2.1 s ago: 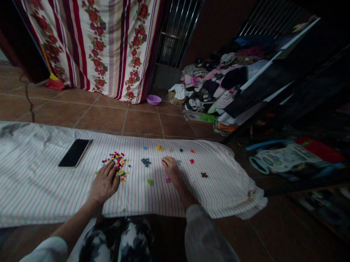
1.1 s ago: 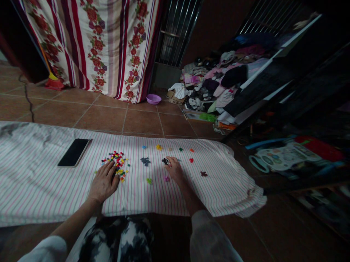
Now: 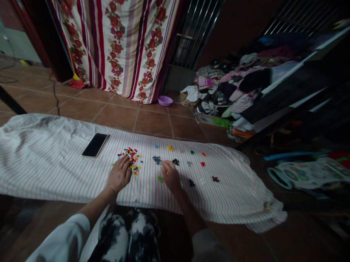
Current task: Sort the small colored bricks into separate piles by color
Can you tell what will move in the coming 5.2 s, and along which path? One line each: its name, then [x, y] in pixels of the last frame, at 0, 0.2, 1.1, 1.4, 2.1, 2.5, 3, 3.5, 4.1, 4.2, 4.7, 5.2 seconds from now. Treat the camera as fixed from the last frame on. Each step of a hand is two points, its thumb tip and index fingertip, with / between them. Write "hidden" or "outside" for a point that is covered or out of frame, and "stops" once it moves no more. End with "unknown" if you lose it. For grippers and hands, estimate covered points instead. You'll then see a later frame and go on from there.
small tan brick: hidden hidden hidden hidden [142, 171] [142, 169] [143, 168] [143, 168] [143, 169] [144, 168] [174, 148] [175, 147]
left hand: [129, 169]/[131, 162] [125, 169]/[129, 161] [119, 178]/[118, 165] [122, 178]/[118, 165] [130, 169]/[130, 158] [132, 179]/[136, 168] [132, 177]/[137, 165] [130, 177]/[134, 165] [127, 173]/[124, 161] stops
right hand: [163, 167]/[159, 163] [146, 175]/[142, 170] [143, 170]/[141, 165] [142, 170]/[140, 167] [144, 170]/[142, 169] [144, 170]/[142, 168] [144, 169]/[142, 168] [145, 169]/[143, 168] [144, 170]/[142, 170] [145, 169]/[143, 169] [174, 150]/[172, 149] [176, 148]/[174, 148]

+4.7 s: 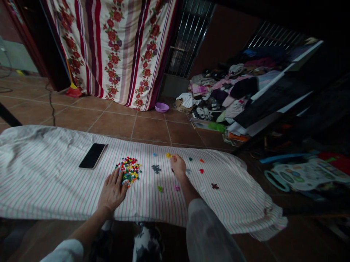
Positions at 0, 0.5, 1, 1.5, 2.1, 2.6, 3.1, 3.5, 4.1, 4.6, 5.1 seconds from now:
small tan brick: hidden hidden hidden hidden hidden hidden hidden [130, 164] [137, 161] [169, 157] [181, 154]
right hand: [172, 158]/[171, 157] [174, 155]/[172, 155] [174, 156]/[170, 155] [182, 154]/[178, 150] [155, 157]/[151, 156] [131, 163]/[130, 164] [131, 163]/[130, 164] [131, 164]/[130, 164] [139, 164]/[136, 162] [170, 158]/[167, 156] [182, 156]/[179, 155]

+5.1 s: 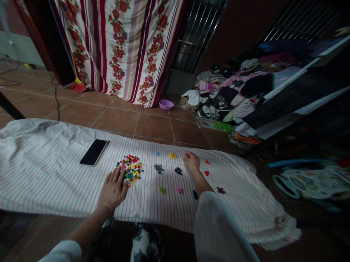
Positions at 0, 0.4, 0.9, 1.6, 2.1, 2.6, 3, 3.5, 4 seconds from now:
right hand: [187, 156]/[184, 155] [186, 158]/[182, 156] [183, 160]/[180, 158] [184, 159]/[182, 156] [170, 155]/[167, 153] [136, 162]/[133, 162] [131, 164]/[128, 164] [132, 162]/[129, 162] [135, 161]/[132, 160]

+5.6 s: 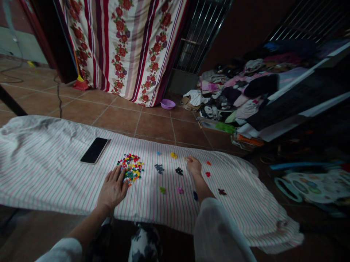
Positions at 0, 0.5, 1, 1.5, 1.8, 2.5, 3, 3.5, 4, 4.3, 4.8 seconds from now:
small brown brick: hidden hidden hidden hidden hidden hidden [125, 160] [140, 157] [185, 160] [219, 180] [226, 198]
left hand: [126, 182]/[125, 170] [127, 182]/[125, 169] [127, 181]/[125, 169] [127, 181]/[125, 169] [127, 181]/[126, 169] [127, 181]/[125, 169] [126, 181]/[125, 169] [126, 182]/[125, 169] [125, 183]/[125, 170] [125, 183]/[126, 171] [124, 185]/[126, 178]
right hand: [190, 161]/[187, 158] [190, 161]/[187, 157] [186, 157]/[182, 154] [163, 156]/[159, 154] [139, 160]/[135, 158] [131, 160]/[129, 159] [127, 162]/[126, 160] [142, 158]/[141, 156] [186, 162]/[182, 158] [222, 184]/[218, 179] [232, 202]/[232, 198]

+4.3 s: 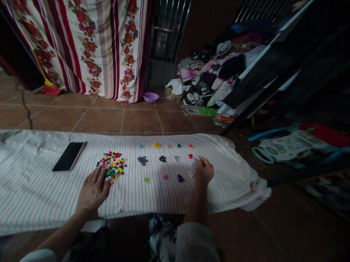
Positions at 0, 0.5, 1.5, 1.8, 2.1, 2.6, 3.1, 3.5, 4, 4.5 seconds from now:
small brown brick: [199, 158] [207, 173] [206, 172] stops
right hand: [201, 162]/[198, 157] [212, 175]/[213, 172] [208, 175]/[210, 169] [206, 171]/[211, 165] [172, 151]/[172, 145] [121, 153]/[116, 151] [114, 157]/[110, 157] [112, 159]/[109, 157] [111, 157]/[109, 156] [115, 155]/[111, 153]

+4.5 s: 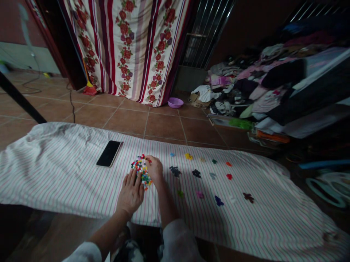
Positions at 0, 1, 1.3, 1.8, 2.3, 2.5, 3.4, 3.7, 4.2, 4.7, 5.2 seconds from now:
small brown brick: [147, 159] [162, 157] [174, 157] [212, 167] [235, 177] [245, 183] [253, 202] [252, 202] [248, 201] stops
right hand: [147, 161]/[144, 158] [162, 160]/[158, 156] [174, 160]/[172, 155] [212, 169]/[210, 165] [237, 181]/[234, 175] [249, 186]/[244, 181] [260, 207]/[257, 204] [256, 206]/[252, 203] [251, 205]/[247, 202] [249, 205]/[251, 201] [248, 203]/[244, 202]

